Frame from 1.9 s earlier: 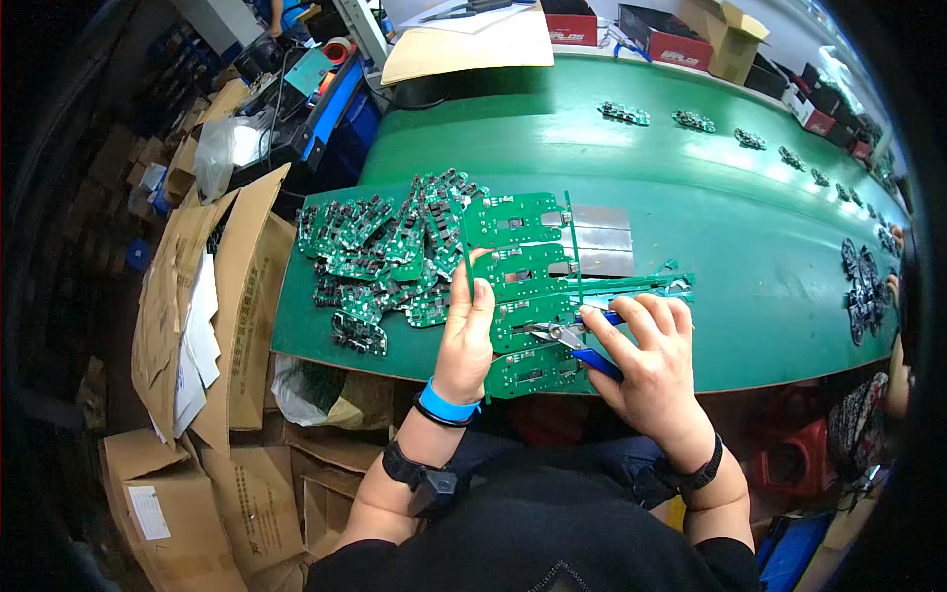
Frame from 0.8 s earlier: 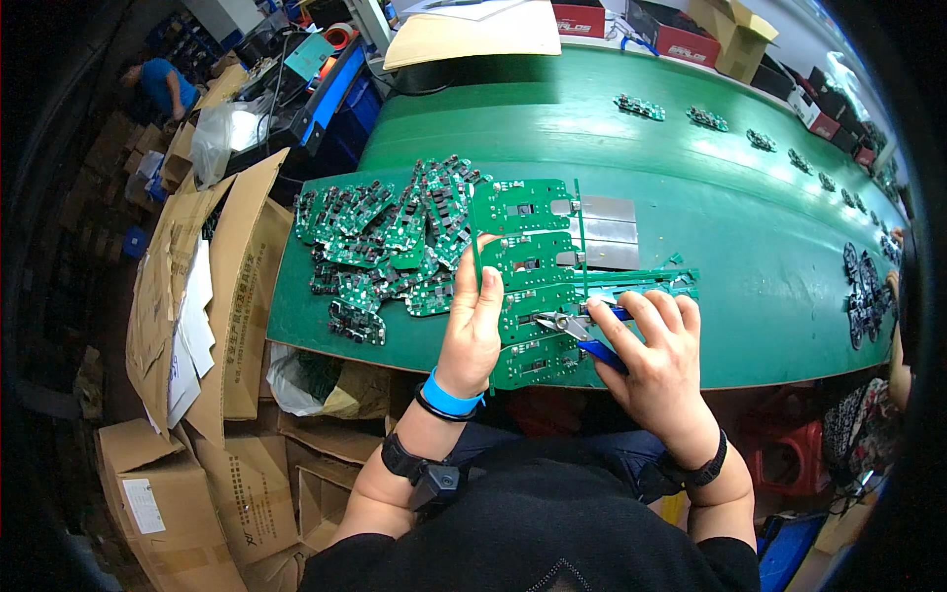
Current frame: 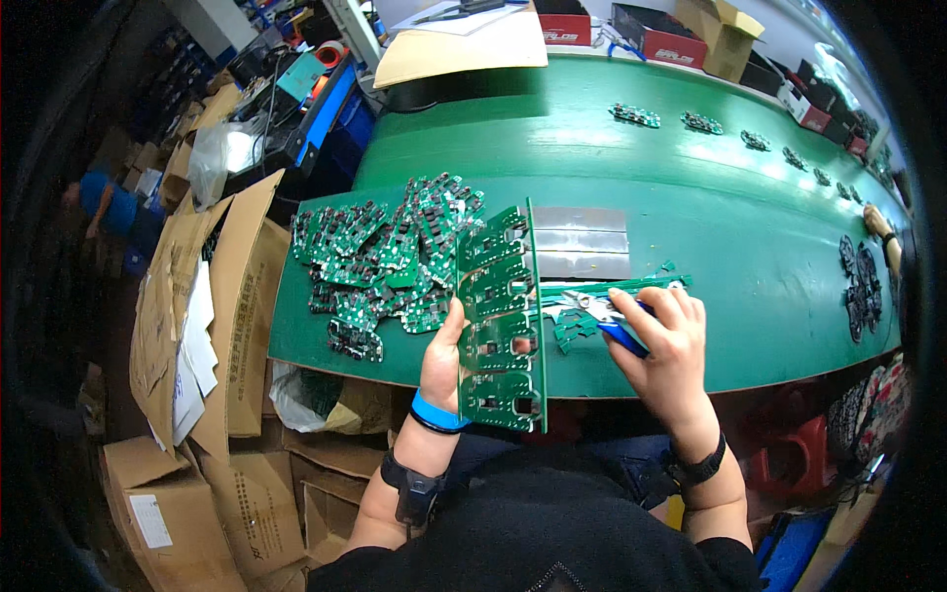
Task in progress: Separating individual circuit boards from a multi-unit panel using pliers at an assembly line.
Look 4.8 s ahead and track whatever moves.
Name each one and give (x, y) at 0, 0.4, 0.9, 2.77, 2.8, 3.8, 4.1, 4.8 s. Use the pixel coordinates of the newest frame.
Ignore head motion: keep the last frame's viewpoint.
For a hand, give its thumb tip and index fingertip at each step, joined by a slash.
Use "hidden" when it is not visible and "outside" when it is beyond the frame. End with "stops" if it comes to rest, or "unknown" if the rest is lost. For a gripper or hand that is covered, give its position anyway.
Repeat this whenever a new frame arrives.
blue-handled cutting pliers: (613, 318) (601, 316) (576, 365) (593, 346) (603, 337) (719, 294) (716, 287) (716, 287)
green multi-unit circuit panel: (500, 318) (508, 315) (504, 278) (493, 278) (492, 278) (523, 315) (548, 338) (554, 187)
left hand: (453, 297)/(506, 284) (460, 291)/(524, 276) (459, 261)/(469, 228) (448, 262)/(457, 231) (445, 263)/(456, 232) (481, 286)/(539, 276) (500, 302)/(551, 292) (561, 170)/(575, 148)
right hand: (618, 337)/(619, 293) (606, 337)/(611, 292) (599, 386)/(586, 335) (610, 366)/(607, 318) (617, 359)/(617, 312) (709, 315)/(729, 277) (586, 336)/(585, 312) (603, 288)/(600, 285)

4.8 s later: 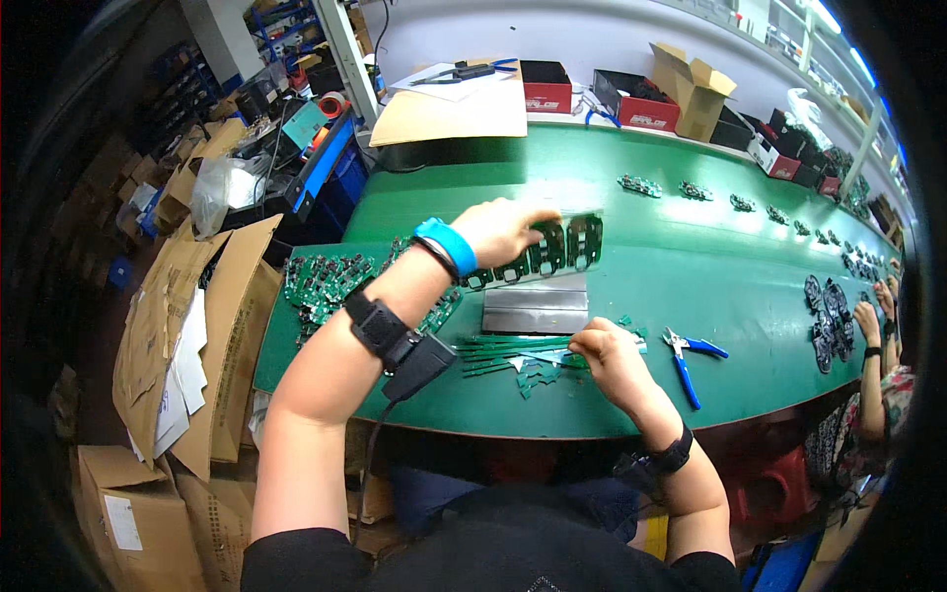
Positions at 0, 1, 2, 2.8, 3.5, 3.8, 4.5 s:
green multi-unit circuit panel: (533, 252) (536, 257) (533, 284) (534, 285) hidden hidden hidden
small green circuit board: hidden hidden hidden hidden (511, 239) (539, 167) (614, 173)
small green circuit board: hidden hidden hidden hidden (473, 257) (510, 204) (533, 185)
small green circuit board: hidden hidden hidden hidden (568, 244) (671, 270) (674, 278)
small green circuit board: hidden hidden hidden hidden (605, 268) (702, 291) (698, 307)
left hand: (540, 236)/(555, 215) (551, 244)/(552, 213) (558, 242)/(556, 260) (525, 294)/(516, 279) (514, 220)/(496, 224) (526, 160)/(515, 172) (521, 151)/(511, 158)
right hand: (574, 348)/(572, 345) (567, 330)/(572, 325) (585, 309)/(560, 285) (557, 294)/(554, 279) (577, 229)/(574, 232) (677, 257)/(672, 257) (679, 268)/(672, 263)

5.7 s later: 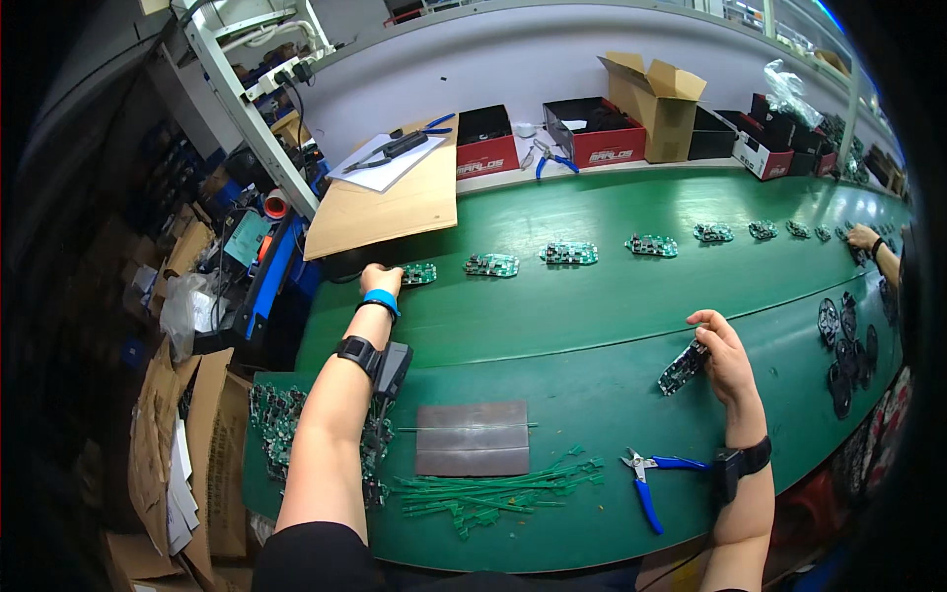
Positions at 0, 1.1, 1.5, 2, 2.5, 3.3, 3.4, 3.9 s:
blue-handled cutting pliers: (650, 474) (650, 474) (650, 474) (656, 466) (591, 380) (586, 394) stops
small green circuit board: (682, 369) (365, 283) (370, 290) stops
bunch of green scrap strips: (496, 491) (496, 491) (496, 491) (496, 491) (498, 486) (486, 484) (479, 483) (484, 517)
left hand: (396, 269)/(383, 263) (353, 275)/(349, 271) (379, 280)/(379, 277) (519, 515)/(507, 457) (495, 501)/(494, 470) (520, 569)/(537, 558) (520, 564)/(538, 550) (518, 553)/(533, 538)
right hand: (697, 330)/(689, 319) (677, 349)/(671, 352) (683, 363)/(678, 357) (675, 483)/(690, 429) (579, 403)/(570, 373) (533, 511)/(534, 463) (534, 506)/(529, 463) (544, 530)/(524, 501)

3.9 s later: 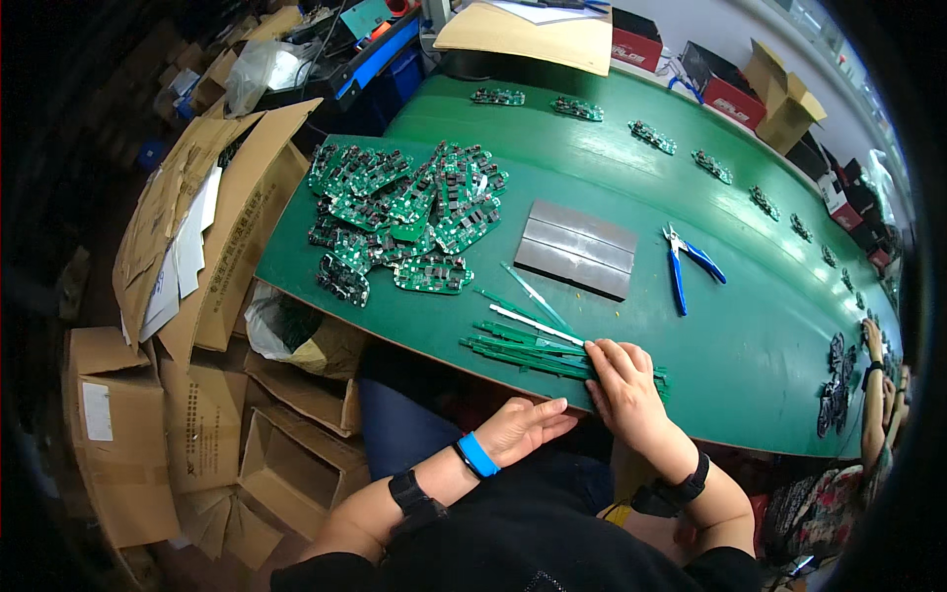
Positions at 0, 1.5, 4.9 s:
left hand: (561, 403)/(574, 393) (354, 272)/(349, 260) (389, 478)/(387, 479)
right hand: (593, 385)/(593, 343) (473, 312)/(468, 307) unknown

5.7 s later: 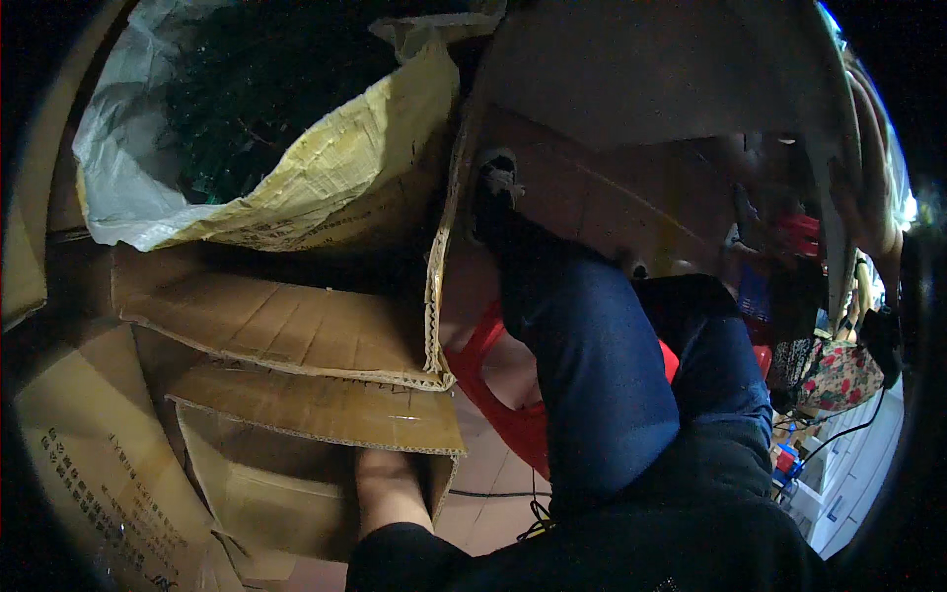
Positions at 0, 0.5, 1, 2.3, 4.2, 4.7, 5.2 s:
blue-handled cutting pliers: hidden hidden (849, 155) (849, 155) (855, 312) (871, 258) (873, 257)
stack of green circuit panels: hidden (342, 438) (287, 449) (902, 343) (876, 237) (883, 245) (881, 244)
yellow rubber band: hidden hidden hidden (883, 341) (879, 229) (882, 232) (872, 222)
left hand: (347, 370)/(340, 371) (300, 400)/(300, 398) (259, 459)/(260, 434) unknown

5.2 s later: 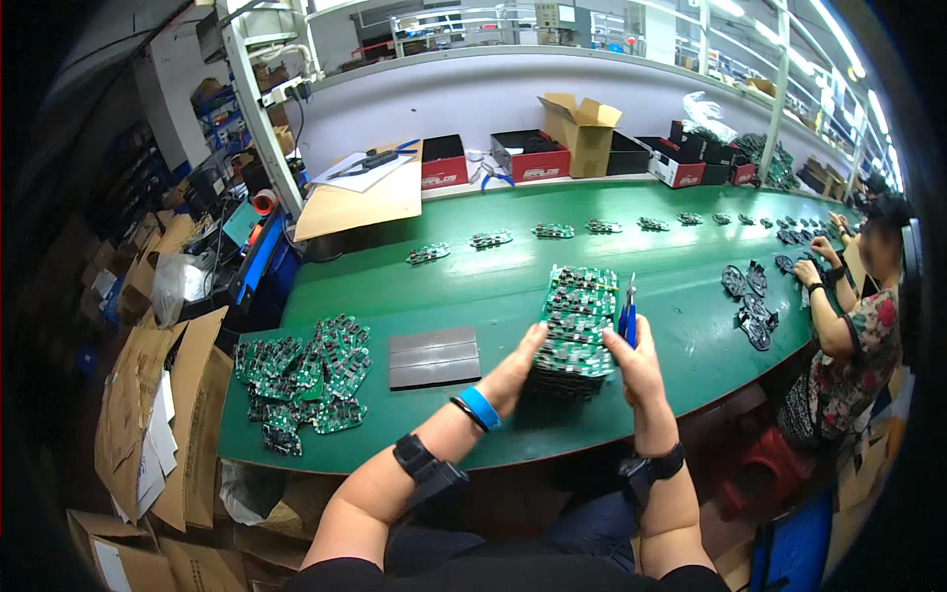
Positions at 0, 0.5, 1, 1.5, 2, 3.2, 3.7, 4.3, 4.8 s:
blue-handled cutting pliers: (629, 314) (644, 343) (540, 343) (538, 333) (547, 386) (658, 275) (647, 366) (536, 386) (544, 391)
stack of green circuit panels: (574, 332) (590, 310) stops
yellow rubber band: (577, 315) (578, 283) (569, 281) (572, 282) (576, 282) (650, 302) (617, 383) hidden hidden
left hand: (545, 324)/(567, 328) (528, 267)/(515, 256) (553, 288)/(554, 263) (555, 283)/(557, 264) (555, 286)/(541, 261) (555, 283)/(515, 289) (593, 410)/(596, 357) (271, 475)/(273, 478) (343, 504)/(341, 501)
right hand: (603, 329)/(615, 316) (639, 367)/(627, 333) (554, 339)/(523, 342) (554, 328)/(521, 329) (551, 407)/(546, 382) (660, 285)/(658, 277) (636, 387)/(627, 371) (531, 405)/(522, 366) (536, 408)/(537, 370)

